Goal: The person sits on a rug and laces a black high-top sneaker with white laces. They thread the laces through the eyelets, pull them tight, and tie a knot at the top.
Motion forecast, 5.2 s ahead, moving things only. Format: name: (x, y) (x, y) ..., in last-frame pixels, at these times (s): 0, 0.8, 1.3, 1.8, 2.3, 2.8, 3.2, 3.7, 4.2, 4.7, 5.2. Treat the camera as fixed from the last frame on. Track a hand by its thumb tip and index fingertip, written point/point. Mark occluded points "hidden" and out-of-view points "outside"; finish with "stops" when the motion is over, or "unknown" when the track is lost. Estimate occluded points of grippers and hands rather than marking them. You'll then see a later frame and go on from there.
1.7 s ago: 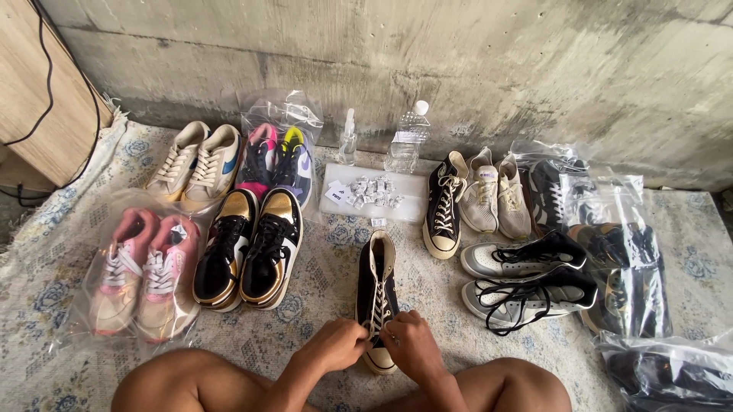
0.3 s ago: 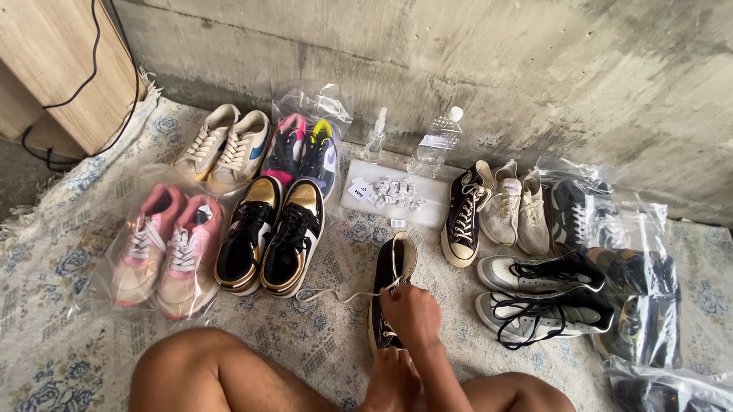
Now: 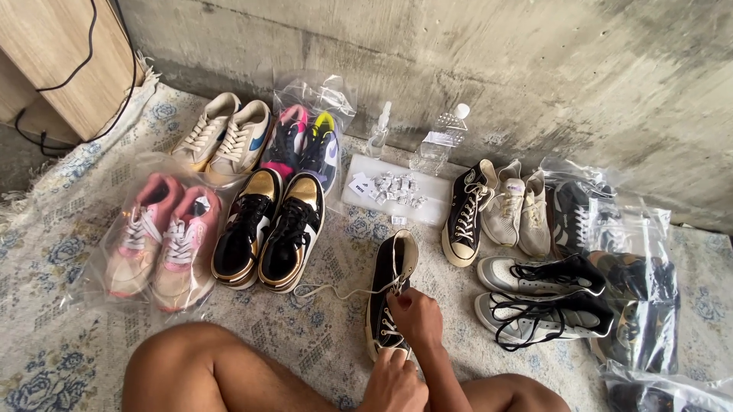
black high-top sneaker: (391, 295) (391, 301) (389, 301) (393, 298) (410, 314) stops
white shoelace: (385, 292) (395, 297) (391, 308) (395, 304) (417, 295) (462, 287) (486, 283) (501, 265) (517, 249) (521, 247) (512, 241)
left hand: (415, 383)/(407, 391) (397, 311)/(396, 313) (389, 303)/(381, 295) (393, 316)/(393, 320) (413, 294)/(408, 295) (472, 262)/(468, 271) (526, 259)/(532, 256) (528, 216)/(543, 202) (585, 183)/(577, 121) (608, 183)/(599, 141) (597, 164)/(593, 128)
right hand: (393, 299)/(401, 308) (403, 299)/(395, 317) (402, 310)/(397, 314) (400, 323)/(398, 320) (432, 301)/(423, 307) (500, 271)/(480, 283) (535, 252)/(507, 264) (565, 219)/(538, 203) (561, 198)/(602, 167) (570, 186)/(612, 162) (563, 172)/(601, 148)

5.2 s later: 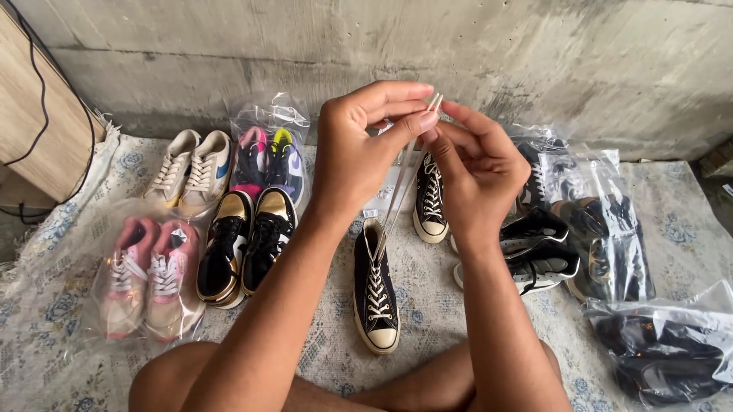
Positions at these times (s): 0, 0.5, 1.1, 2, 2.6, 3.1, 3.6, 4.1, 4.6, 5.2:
white shoelace: (400, 195) (378, 190) (374, 254) (373, 290) (374, 286) (380, 285) (363, 290) (363, 294) (369, 294) (369, 294)
left hand: (437, 113)/(431, 86) (393, 95)/(384, 63) (372, 199)/(369, 181) (376, 288)/(370, 290) (367, 288)/(360, 256) (376, 299)/(375, 271) (358, 280)/(355, 272) (367, 266)/(354, 258) (357, 263)/(360, 267) (361, 253)/(359, 256)
right hand: (428, 128)/(451, 101) (371, 238)/(367, 236) (373, 300)/(371, 292) (379, 294)/(379, 291) (392, 280)/(387, 286) (395, 285)/(394, 289) (365, 308)/(360, 302) (368, 286)/(374, 295) (386, 264)/(379, 275) (382, 259)/(374, 270)

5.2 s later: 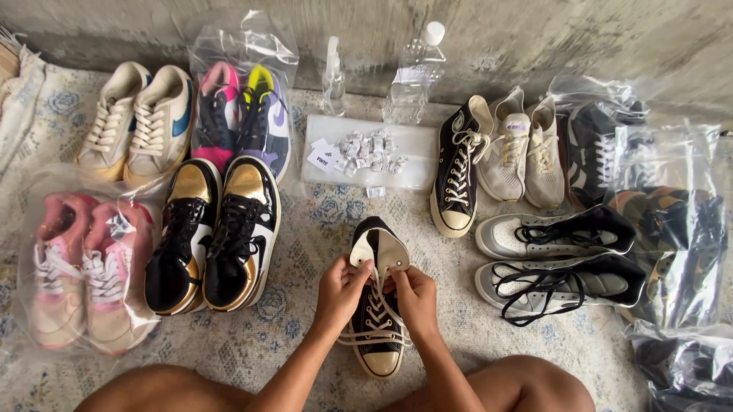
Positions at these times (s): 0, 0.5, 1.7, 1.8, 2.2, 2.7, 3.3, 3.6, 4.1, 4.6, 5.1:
black high-top sneaker: (378, 298) (381, 299) (377, 321) (377, 321) (372, 321) (375, 310) (375, 303) (375, 306) stops
white shoelace: (376, 318) (376, 318) (367, 336) (365, 345) (366, 315) (371, 311) (373, 298) (373, 302) (373, 303) stops
left hand: (370, 263)/(368, 262) (373, 278)/(371, 279) (368, 336)/(372, 335) (359, 327)/(372, 327) (358, 326)/(361, 324) (365, 333)/(367, 333) (358, 326)/(365, 311) (361, 330)/(365, 327) (367, 320)/(370, 318) (357, 321)/(362, 322) (362, 324)/(362, 326)
right hand: (397, 269)/(385, 282) (392, 276)/(386, 283) (343, 325)/(336, 300) (327, 326)/(327, 281) (385, 331)/(382, 319) (393, 352)/(387, 345) (389, 343)/(387, 338) (389, 341)/(389, 336) (388, 333)/(380, 326) (389, 330)/(389, 326) (388, 331)/(386, 324)

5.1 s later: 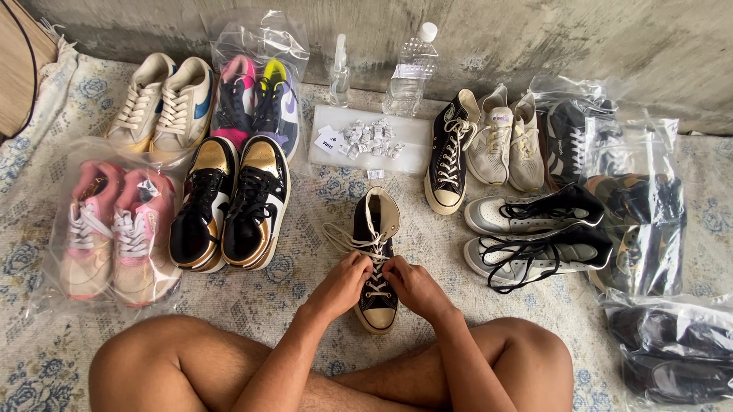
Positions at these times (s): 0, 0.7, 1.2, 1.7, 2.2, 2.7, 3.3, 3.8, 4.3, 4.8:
left hand: (364, 276)/(365, 277) (367, 270)/(368, 264) (366, 271)/(364, 272) (370, 262)/(375, 252) (376, 262)/(378, 250) (366, 260)/(368, 259) (375, 263)/(375, 258) (367, 256)/(366, 255) (367, 256)/(368, 254) (373, 252)/(373, 243)
right hand: (388, 277)/(387, 271) (387, 265)/(382, 265) (389, 272)/(386, 264) (390, 265)/(385, 252) (388, 262)/(384, 255) (387, 262)/(385, 259) (387, 260)/(386, 260) (390, 257)/(390, 257) (389, 256)/(389, 253) (388, 257)/(384, 250)

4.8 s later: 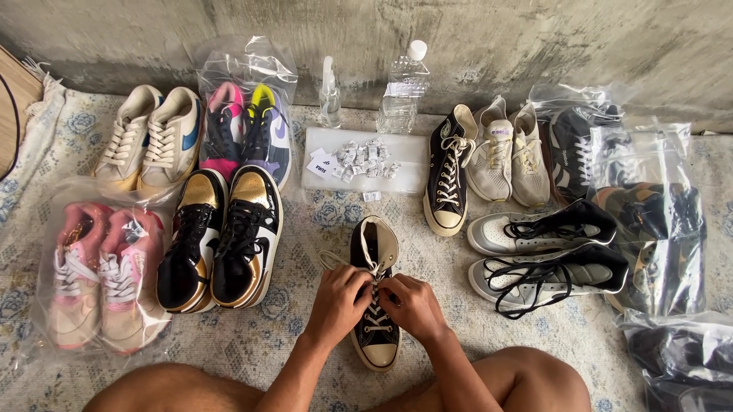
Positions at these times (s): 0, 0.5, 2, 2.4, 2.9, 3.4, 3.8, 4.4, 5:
left hand: (370, 288)/(369, 279) (337, 284)/(337, 283) (371, 287)/(374, 276) (371, 284)/(373, 273) (371, 285)/(375, 273) (370, 282)/(370, 278) (374, 283)/(368, 271) (375, 276)/(372, 280) (385, 320)/(383, 313)
right hand: (385, 294)/(382, 287) (387, 290)/(382, 285) (389, 287)/(385, 279) (389, 282)/(387, 276) (389, 287)/(386, 277) (391, 282)/(390, 274) (390, 281)/(389, 276) (390, 277)/(392, 285) (387, 284)/(379, 297)

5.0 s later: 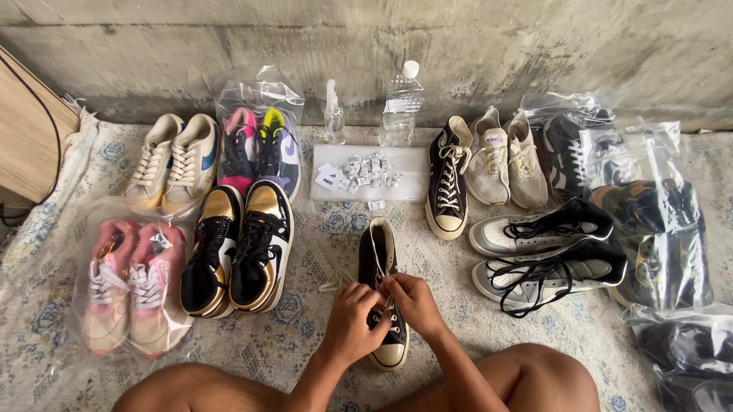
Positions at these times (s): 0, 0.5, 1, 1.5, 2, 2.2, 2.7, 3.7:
left hand: (386, 314)/(383, 308) (381, 338)/(375, 346) (360, 296)/(357, 301) (361, 258)/(371, 249) (367, 268)/(368, 259) (366, 260)/(373, 246) (379, 244)/(365, 256) (356, 266)/(370, 251)
right hand: (386, 280)/(380, 294) (423, 274)/(419, 299) (427, 279)/(427, 305) (402, 264)/(388, 259) (398, 265)/(395, 259) (398, 264)/(398, 256) (389, 266)/(396, 261) (392, 253)/(392, 256)

